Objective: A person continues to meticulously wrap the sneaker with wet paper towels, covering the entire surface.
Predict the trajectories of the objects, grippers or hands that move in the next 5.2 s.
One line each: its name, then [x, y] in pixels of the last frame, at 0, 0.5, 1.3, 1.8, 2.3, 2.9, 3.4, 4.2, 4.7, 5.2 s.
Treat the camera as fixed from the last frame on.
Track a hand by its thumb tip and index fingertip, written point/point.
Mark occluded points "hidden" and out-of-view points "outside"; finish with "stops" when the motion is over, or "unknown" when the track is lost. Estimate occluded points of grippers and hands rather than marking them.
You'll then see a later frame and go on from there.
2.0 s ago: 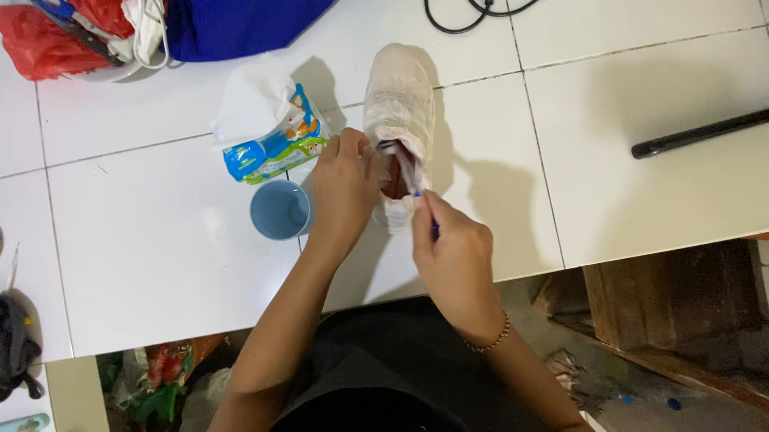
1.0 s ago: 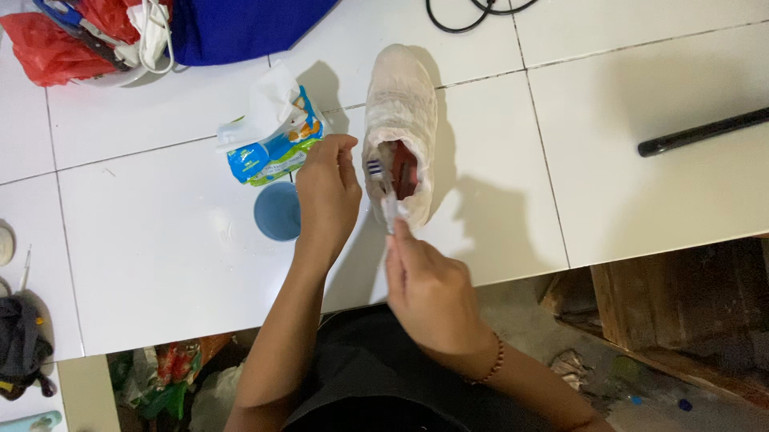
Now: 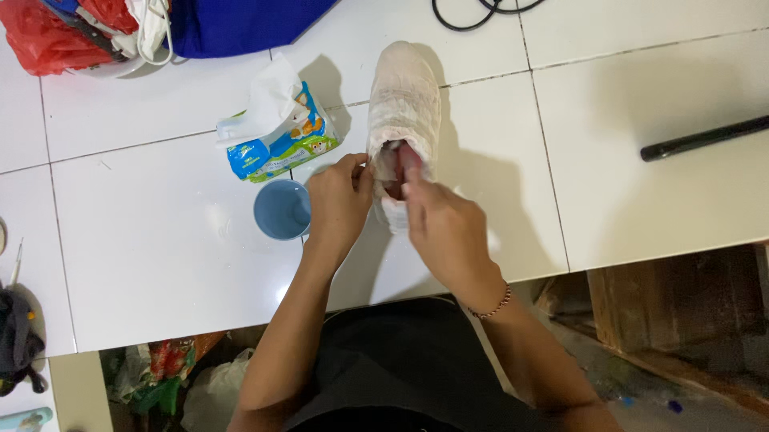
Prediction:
blue and clear toothbrush: [407, 180] [405, 203] [401, 201] [402, 184] [399, 196] [389, 214] [379, 214] [410, 203] [420, 207] [417, 185]
sneaker wrapped in paper towels: [405, 130] [408, 129] [407, 129] [407, 129] [405, 129] [404, 131] [404, 131] [402, 131] [402, 135] [392, 145]
left hand: [367, 170]/[367, 158] [367, 170]/[367, 159] [369, 170]/[368, 159] [368, 168]/[368, 160] [363, 172]/[367, 159] [362, 175]/[362, 161] [359, 183]/[361, 164] [367, 195]/[371, 175] [392, 211]/[388, 190] [375, 229]/[373, 206]
right hand: [405, 192]/[408, 184] [402, 228]/[398, 218] [403, 221]/[393, 229] [407, 202]/[400, 206] [396, 235]/[394, 241] [380, 257]/[379, 247] [390, 277]/[380, 246] [417, 225]/[411, 235] [431, 250]/[426, 247] [441, 198]/[424, 191]

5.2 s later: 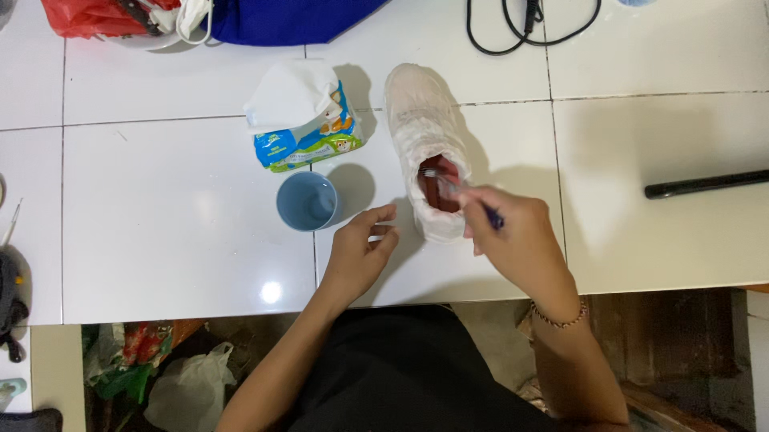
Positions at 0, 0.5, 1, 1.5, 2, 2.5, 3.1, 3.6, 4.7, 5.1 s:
blue and clear toothbrush: [461, 192] [448, 201] [430, 210] [425, 203] [425, 204] [475, 238] [441, 168] stops
white paper towel sheet: [292, 95] [292, 95] [292, 95] [292, 95] [292, 95] [292, 95] [291, 100] [295, 106] [264, 94] [260, 107]
left hand: [395, 232]/[393, 209] [377, 245]/[380, 221] [368, 259]/[372, 233] [357, 257]/[365, 234] [354, 256]/[360, 230] [229, 128]/[240, 130] [254, 109]/[255, 113] [246, 127]/[252, 123] [215, 72]/[210, 72] [217, 68]/[222, 69]
right hand: [469, 209]/[453, 200] [490, 199]/[473, 195] [483, 209]/[473, 204] [473, 210]/[480, 206] [480, 215]/[487, 211] [600, 276]/[593, 259] [548, 205]/[569, 193] [318, 101]/[294, 87] [306, 42]/[309, 43] [297, 77]/[296, 81]

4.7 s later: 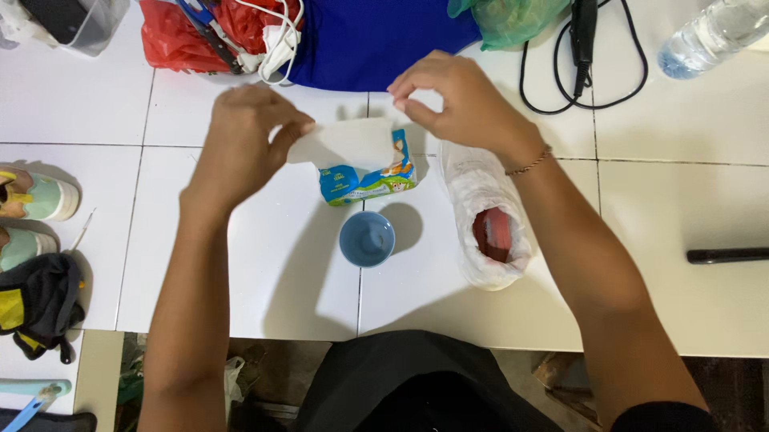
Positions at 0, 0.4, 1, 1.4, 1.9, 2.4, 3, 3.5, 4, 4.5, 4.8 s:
white paper towel sheet: [346, 142] [337, 150] [278, 142] [336, 87] [447, 146] [469, 197] [502, 192] [500, 201] [496, 209] [499, 207] [519, 210]
left hand: [313, 123]/[309, 122] [314, 119]/[318, 120] [294, 104]/[299, 111] [248, 63]/[282, 38] [420, 171]/[414, 142] [418, 162]/[440, 176] [448, 175]/[473, 150] [453, 168]/[482, 158] [462, 165]/[487, 164] [449, 178]/[485, 165] [489, 187]/[494, 140]
right hand: [396, 103]/[398, 104] [373, 126]/[372, 130] [333, 130]/[297, 74] [366, 98]/[381, 104] [468, 163]/[464, 152] [521, 176]/[498, 183] [540, 182]/[550, 176] [550, 195]/[565, 197] [533, 214]/[556, 217] [532, 218]/[552, 225] [549, 217]/[586, 170]

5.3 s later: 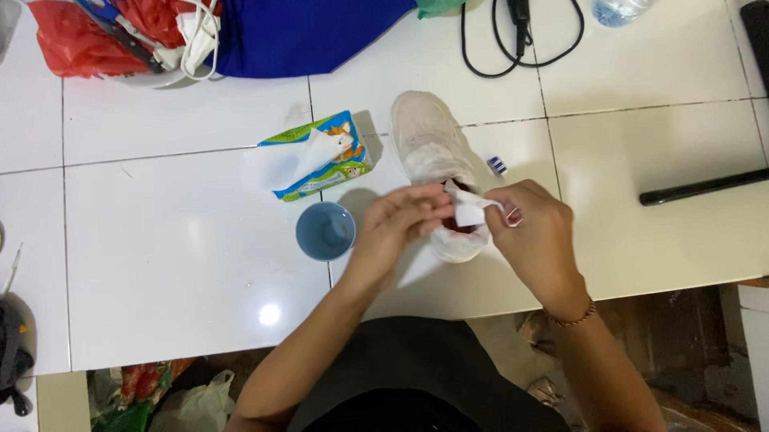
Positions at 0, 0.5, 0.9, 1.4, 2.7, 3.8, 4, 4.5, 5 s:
blue and clear toothbrush: [503, 175] [503, 175] [503, 175] [539, 197] [556, 200] [557, 201] [533, 199] stops
sneaker wrapped in paper towels: [437, 169] [437, 169] [437, 169] [448, 171] [444, 169] [456, 171] [464, 174] [438, 169] [438, 170]
white paper towel sheet: [471, 205] [472, 200] [474, 209] [468, 198] hidden [477, 202] [467, 204] [451, 195] [454, 197]
left hand: [430, 207]/[443, 188] [456, 197]/[452, 183] [468, 179]/[465, 179] [496, 207]/[476, 211] [458, 221]/[453, 227] [469, 207]/[469, 205] [428, 210]/[435, 199] [423, 260]/[440, 253] [412, 261]/[426, 255]
right hand: [493, 206]/[490, 198] [467, 200]/[476, 200] [466, 211]/[470, 201] [540, 204]/[541, 190] [562, 206]/[556, 196] [557, 203]/[550, 185] [522, 216]/[487, 209] [472, 194]/[480, 208] [478, 201]/[490, 210]

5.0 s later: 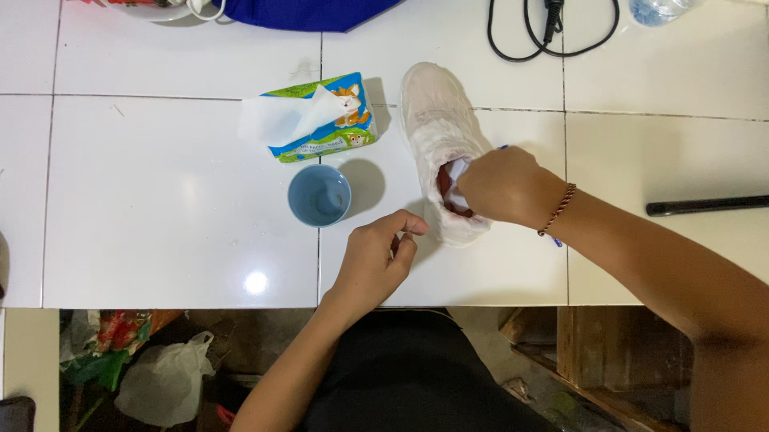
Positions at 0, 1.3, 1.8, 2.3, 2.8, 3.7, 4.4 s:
blue and clear toothbrush: [535, 202] [527, 190] [515, 217] [389, 223] [478, 235] [483, 200] [490, 193]
blue plastic cup: [320, 196] [320, 197] [333, 204] [351, 203] [360, 196] [350, 206] [350, 209]
left hand: [405, 237]/[420, 233] [343, 238]/[279, 181] [353, 222]/[312, 179] [366, 217]/[330, 179] [372, 223]/[337, 173] [364, 233]/[329, 184] [362, 234]/[328, 183]
right hand: [481, 187]/[492, 199] [529, 214]/[550, 196] [548, 252]/[534, 250] [421, 236]/[407, 230] [500, 258]/[488, 253] [503, 215]/[493, 204] [513, 217]/[496, 191]

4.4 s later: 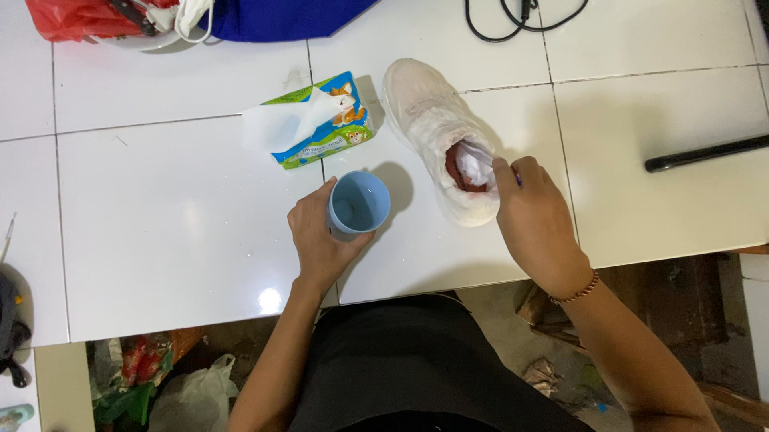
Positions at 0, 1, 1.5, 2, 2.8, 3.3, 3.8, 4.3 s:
blue and clear toothbrush: [495, 166] [496, 187] [508, 175] [505, 174] [426, 211] [515, 194] [531, 182] [514, 173]
blue plastic cup: [359, 203] [363, 202] [363, 203] [365, 199] [387, 200] [392, 196] [385, 193] [377, 190]
left hand: [374, 227]/[335, 182] [380, 227]/[340, 181] [376, 229]/[339, 182] [377, 225]/[341, 178] [399, 221]/[367, 169] [402, 219]/[370, 171] [395, 214]/[364, 168] [388, 212]/[354, 166]
right hand: [519, 187]/[499, 164] [521, 203]/[513, 200] [559, 207]/[557, 212] [547, 207]/[540, 213] [464, 218]/[445, 211] [564, 221]/[548, 198] [578, 193]/[555, 192] [573, 193]/[564, 207]

